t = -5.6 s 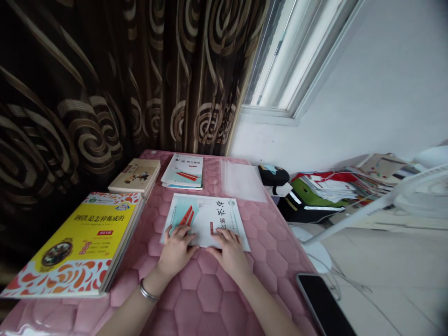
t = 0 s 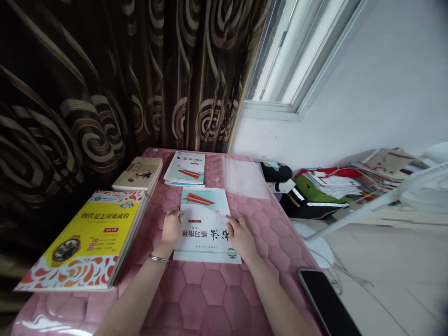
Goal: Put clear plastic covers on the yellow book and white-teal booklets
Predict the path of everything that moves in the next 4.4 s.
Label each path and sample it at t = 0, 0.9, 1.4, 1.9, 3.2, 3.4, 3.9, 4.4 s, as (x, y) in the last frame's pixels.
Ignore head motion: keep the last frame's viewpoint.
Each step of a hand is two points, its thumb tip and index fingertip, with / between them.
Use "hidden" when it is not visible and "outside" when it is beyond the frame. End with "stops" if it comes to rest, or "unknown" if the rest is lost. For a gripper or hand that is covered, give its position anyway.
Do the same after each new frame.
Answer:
white-teal calligraphy booklet: (205, 219) (205, 220) (206, 220) (206, 220) (206, 221) (205, 222) (200, 240) (208, 219)
left hand: (178, 217)/(185, 214) (203, 264)/(207, 258) (195, 260)/(200, 256) (173, 258)/(180, 256) (175, 246)/(179, 246) (175, 236)/(176, 231) (160, 241)/(170, 228) (179, 197)/(191, 196)
right hand: (229, 224)/(226, 217) (220, 251)/(217, 245) (214, 261)/(215, 254) (239, 261)/(232, 255) (233, 256)/(235, 256) (229, 241)/(231, 246) (237, 230)/(238, 235) (243, 212)/(243, 219)

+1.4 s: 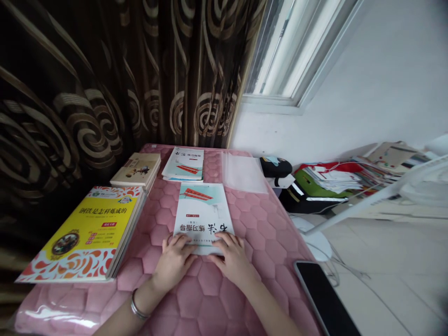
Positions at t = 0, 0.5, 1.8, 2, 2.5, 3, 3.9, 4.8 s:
white-teal calligraphy booklet: (203, 215) (203, 215) (203, 215) (202, 217) (197, 234) (206, 214) (206, 209) (202, 209)
left hand: (193, 253)/(197, 249) (171, 251)/(178, 250) (173, 240)/(176, 240) (173, 230)/(173, 225) (158, 236)/(168, 223) (177, 193)/(189, 191) (187, 193)/(194, 190) (199, 233)/(207, 225)
right hand: (211, 253)/(212, 247) (236, 254)/(229, 248) (229, 248)/(231, 249) (226, 235)/(228, 239) (235, 224)/(235, 229) (241, 206)/(240, 214) (237, 206)/(239, 211) (236, 205)/(237, 209)

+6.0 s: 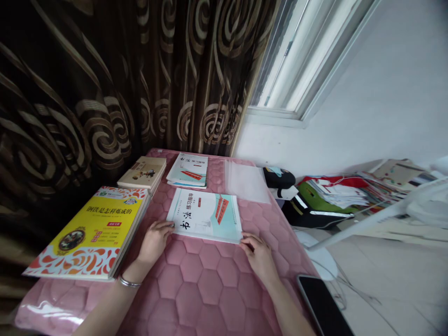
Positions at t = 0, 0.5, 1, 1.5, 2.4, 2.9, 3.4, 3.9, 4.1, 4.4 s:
white-teal calligraphy booklet: (205, 214) (205, 214) (205, 213) (205, 214) (203, 214) (203, 215) (207, 234) (204, 227) stops
left hand: (168, 230)/(176, 231) (165, 230)/(176, 230) (184, 234)/(191, 232) (192, 234)/(198, 237) (165, 229)/(175, 230) (163, 230)/(174, 230) (161, 226)/(160, 220) (177, 219)/(181, 210) (177, 218)/(178, 211) (179, 219)/(175, 212)
right hand: (243, 243)/(241, 245) (245, 243)/(242, 246) (219, 241)/(221, 240) (213, 236)/(214, 239) (240, 236)/(237, 238) (211, 200)/(210, 195) (223, 218)/(228, 215) (224, 226)/(231, 228) (224, 225)/(231, 228) (226, 226)/(229, 237)

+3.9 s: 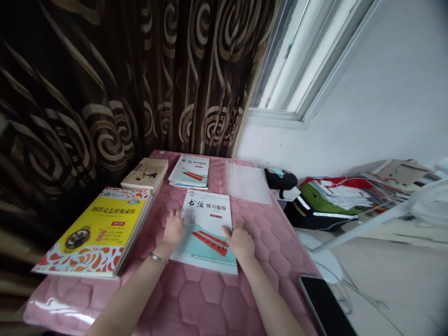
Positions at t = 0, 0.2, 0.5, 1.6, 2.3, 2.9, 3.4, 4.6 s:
white-teal calligraphy booklet: (206, 227) (207, 227) (205, 229) (204, 219) (213, 195) (212, 199) (208, 207) (181, 219)
left hand: (179, 219)/(183, 210) (179, 218)/(180, 211) (181, 219)/(177, 213) (181, 211)/(178, 210) (185, 203)/(185, 200) (183, 199)/(185, 197) (176, 203)/(176, 205) (145, 213)/(144, 221)
right hand: (225, 226)/(233, 228) (226, 225)/(233, 228) (228, 226)/(231, 237) (229, 215)/(224, 222) (237, 208)/(234, 206) (236, 204)/(231, 203) (231, 206)/(228, 205) (206, 216)/(205, 221)

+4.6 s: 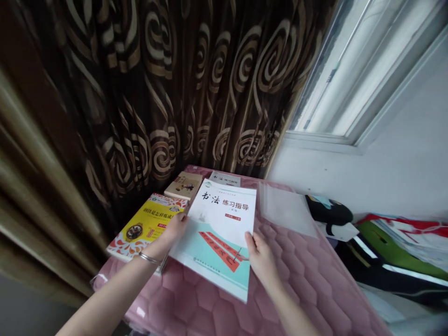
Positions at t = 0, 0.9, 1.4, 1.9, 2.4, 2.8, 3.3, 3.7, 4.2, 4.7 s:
white-teal calligraphy booklet: (219, 231) (155, 236) (153, 235) (154, 235) (152, 236) (152, 235) (151, 234) (152, 234) (149, 229) (149, 229)
left hand: (187, 219)/(187, 225) (131, 225)/(129, 226) unknown
right hand: (246, 232)/(242, 237) (177, 230)/(177, 233) (175, 232)/(172, 233) (174, 232)/(172, 232) (171, 234)/(169, 235) (171, 235)/(168, 236) (170, 235)/(169, 236) (175, 237)/(172, 238) (231, 254)/(224, 253) (238, 253)/(230, 253)

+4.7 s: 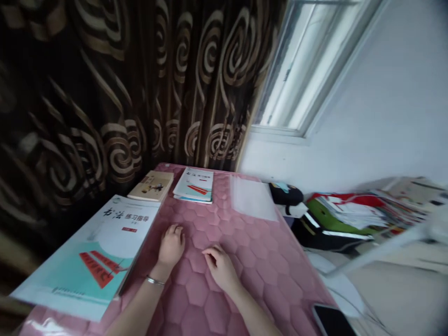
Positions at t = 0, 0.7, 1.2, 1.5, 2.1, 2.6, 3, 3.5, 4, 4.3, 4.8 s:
clear plastic book cover: (253, 198) (254, 197) (252, 207) (234, 247) (226, 260) (205, 251) (214, 255) (213, 255) (217, 262) (218, 261) (212, 257)
left hand: (182, 234)/(184, 230) (183, 233)/(185, 229) (182, 234)/(185, 229) (183, 231)/(185, 229) (189, 234)/(188, 232) (187, 230)/(186, 228) (181, 242)/(179, 233) (160, 237)/(165, 226) (162, 243)/(167, 232) (233, 280)/(231, 255) (235, 286)/(230, 254)
right hand: (210, 254)/(202, 255) (241, 214)/(239, 208) (247, 220)/(240, 209) (219, 286)/(204, 276) (246, 246)/(248, 241) (192, 236)/(188, 234) (232, 240)/(234, 234) (267, 253)/(265, 240) (281, 265)/(272, 255) (284, 266)/(274, 254) (257, 237)/(251, 233)

